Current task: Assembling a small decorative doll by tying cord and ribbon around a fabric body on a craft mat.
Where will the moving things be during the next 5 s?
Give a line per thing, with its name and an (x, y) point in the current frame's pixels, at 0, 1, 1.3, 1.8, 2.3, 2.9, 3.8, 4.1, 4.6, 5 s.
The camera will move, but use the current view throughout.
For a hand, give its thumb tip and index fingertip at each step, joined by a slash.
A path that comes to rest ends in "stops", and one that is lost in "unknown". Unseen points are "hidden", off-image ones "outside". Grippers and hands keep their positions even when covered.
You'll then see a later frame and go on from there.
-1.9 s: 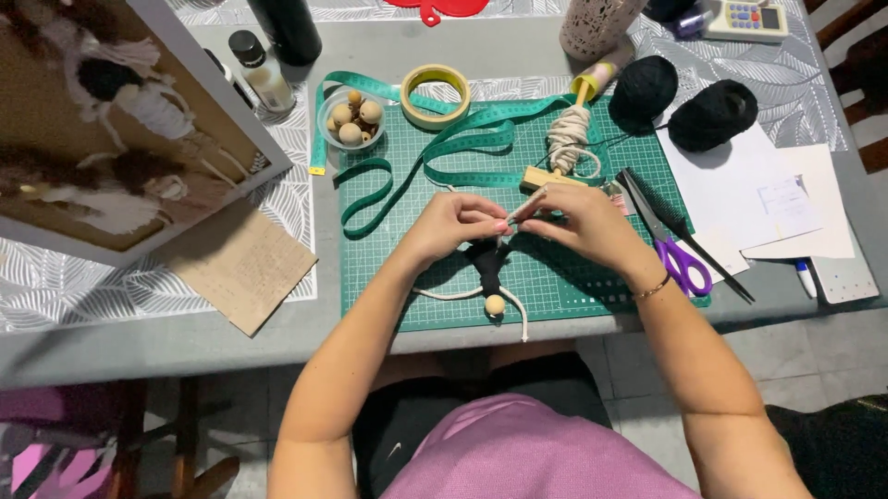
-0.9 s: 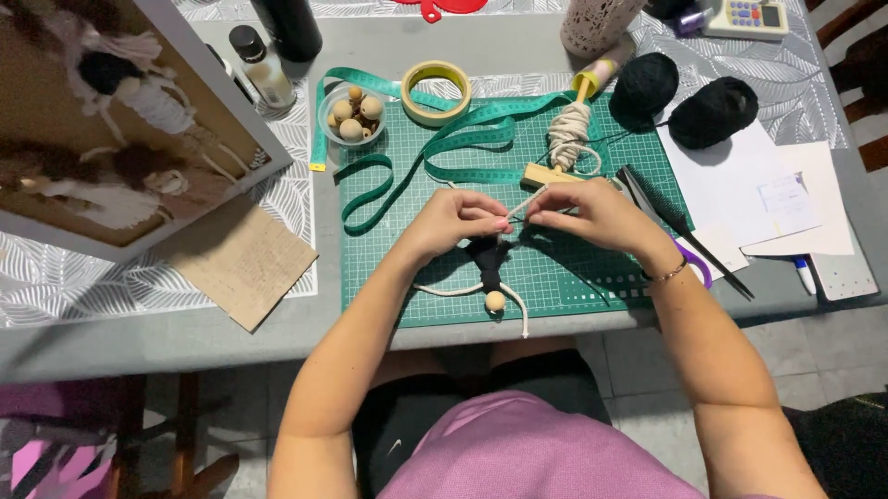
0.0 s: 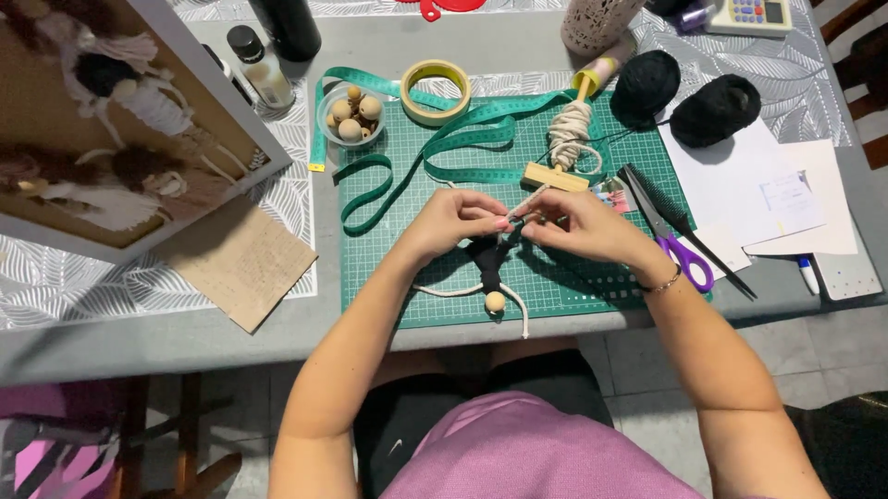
left hand: (510, 227)/(511, 210) (511, 220)/(509, 193) (510, 223)/(506, 189) (503, 209)/(499, 195) (511, 220)/(504, 217) (508, 222)/(502, 219) (475, 212)/(475, 203) (472, 216)/(471, 210) (460, 211)/(452, 208) (451, 207)/(442, 204)
right hand: (523, 232)/(519, 217) (511, 220)/(521, 202) (516, 221)/(521, 199) (514, 214)/(523, 192) (512, 214)/(526, 194) (513, 215)/(527, 192) (521, 217)/(519, 184) (536, 223)/(533, 210) (548, 218)/(548, 206) (565, 213)/(566, 204)

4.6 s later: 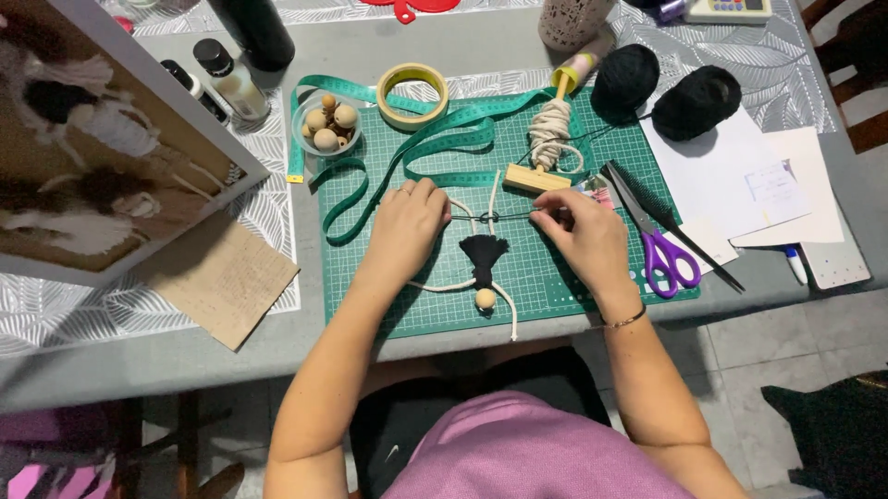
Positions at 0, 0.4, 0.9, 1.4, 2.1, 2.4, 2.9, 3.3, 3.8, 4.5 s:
left hand: (446, 215)/(438, 212) (437, 212)/(427, 208) (480, 217)/(474, 215) (477, 211)/(470, 213) (485, 212)/(486, 207) (482, 214)/(480, 214) (483, 210)/(485, 211) (483, 211)/(487, 220) (496, 219)/(498, 213) (497, 218)/(500, 211)
right hand: (535, 219)/(535, 206) (552, 213)/(552, 204) (507, 218)/(511, 214) (503, 215)/(516, 213) (503, 212)/(505, 208) (508, 216)/(512, 206) (508, 214)/(509, 201) (508, 215)/(505, 205) (521, 221)/(516, 206) (525, 225)/(522, 208)

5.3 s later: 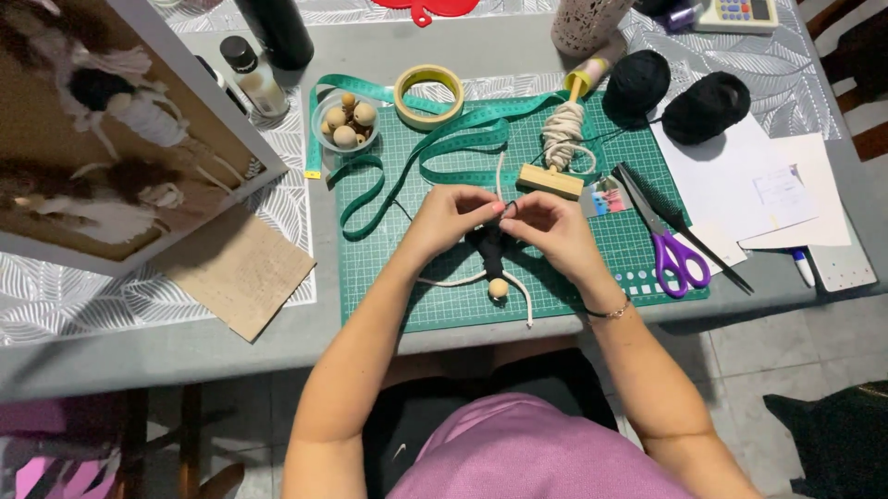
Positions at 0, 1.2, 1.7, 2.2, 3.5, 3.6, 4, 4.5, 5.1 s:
left hand: (504, 209)/(507, 202) (448, 190)/(459, 189) (483, 231)/(478, 225) (497, 208)/(504, 210) (510, 220)/(508, 213) (510, 221)/(509, 211) (507, 219)/(507, 211) (509, 221)/(504, 215) (503, 222)/(512, 214)
right hand: (498, 227)/(504, 211) (506, 219)/(516, 206) (509, 218)/(518, 206) (509, 218)/(518, 204) (510, 222)/(527, 201) stops

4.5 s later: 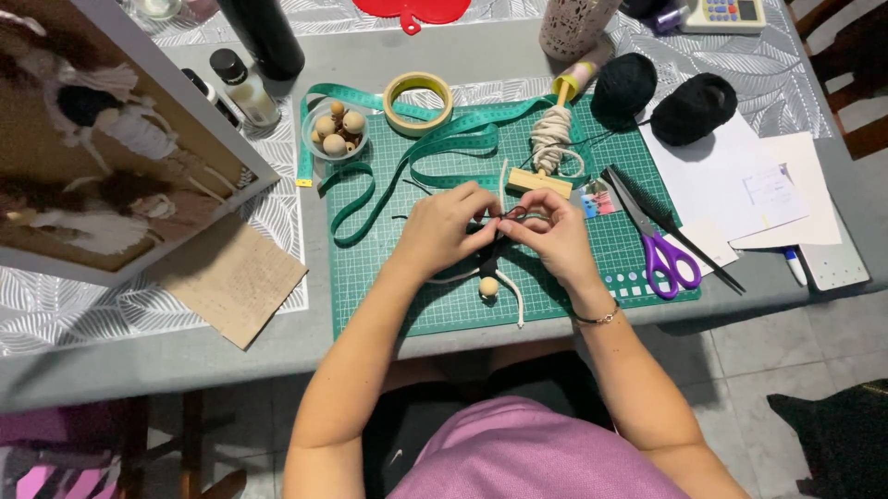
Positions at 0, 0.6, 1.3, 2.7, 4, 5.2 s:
strand of black yarn: (505, 215) (505, 215) (503, 212) (527, 211) (492, 206) (492, 205)
left hand: (498, 223)/(493, 217) (492, 224)/(501, 216) (498, 218)/(497, 210) (496, 211)/(496, 207) (487, 210)/(486, 205) (479, 201)/(471, 199)
right hand: (502, 226)/(520, 205) (500, 225)/(521, 206) (506, 213)/(518, 209) (626, 176)/(636, 190) (512, 206)/(502, 198) (521, 206)/(498, 200)

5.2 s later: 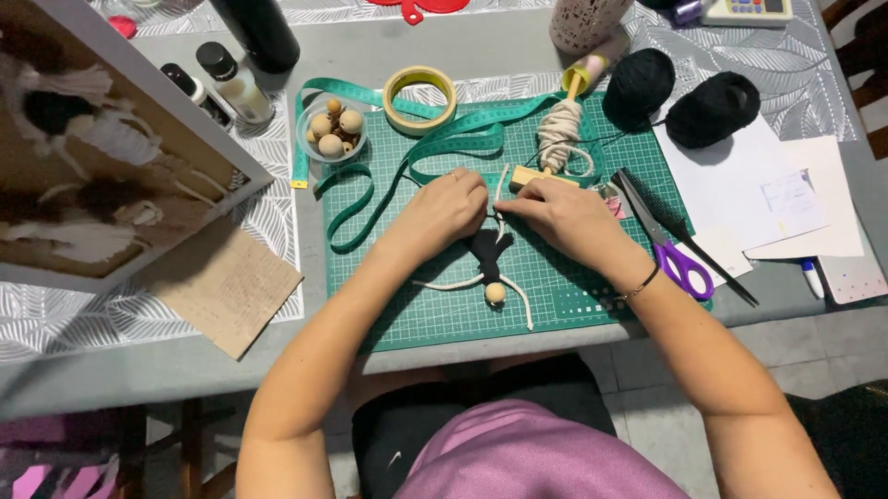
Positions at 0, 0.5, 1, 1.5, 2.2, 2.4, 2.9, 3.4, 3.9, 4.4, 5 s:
strand of black yarn: (497, 212) (498, 210) (502, 210) (501, 210) (509, 210) (513, 210) (511, 207) (509, 208) (509, 208) (528, 212) (509, 202)
left hand: (484, 206)/(475, 204) (474, 205)/(481, 204) (479, 206)/(493, 203) (469, 207)/(480, 201) (502, 229)/(509, 208) (503, 222)/(508, 210) (508, 218)/(508, 208) (506, 218)/(506, 208) (505, 220)/(508, 210) (507, 211)/(506, 207) (501, 202)/(509, 198)
right hand: (528, 214)/(504, 207) (523, 213)/(508, 207) (521, 215)/(517, 208) (527, 215)/(524, 209) (524, 213)/(517, 204) (524, 210)/(518, 203) (523, 207)/(526, 206) (518, 208)/(521, 207) (514, 207)/(520, 205) (607, 349)/(594, 327) (517, 209)/(516, 189)

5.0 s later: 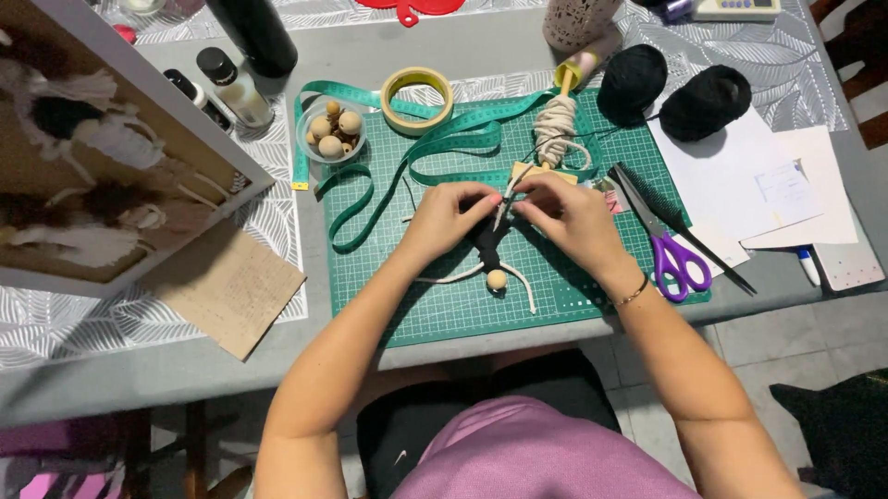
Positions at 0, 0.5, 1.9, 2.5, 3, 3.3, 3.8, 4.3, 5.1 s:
strand of black yarn: (506, 200) (506, 196) (500, 198) (502, 200) (504, 197) (495, 199) (509, 200) (509, 203) (528, 212)
right hand: (514, 206)/(513, 187) (524, 203)/(521, 197) (512, 200)/(510, 197) (513, 200)/(512, 195) (520, 211)/(518, 205) (485, 204)/(484, 206) (484, 256)/(468, 255) (511, 204)/(525, 202) (575, 241)/(569, 230)

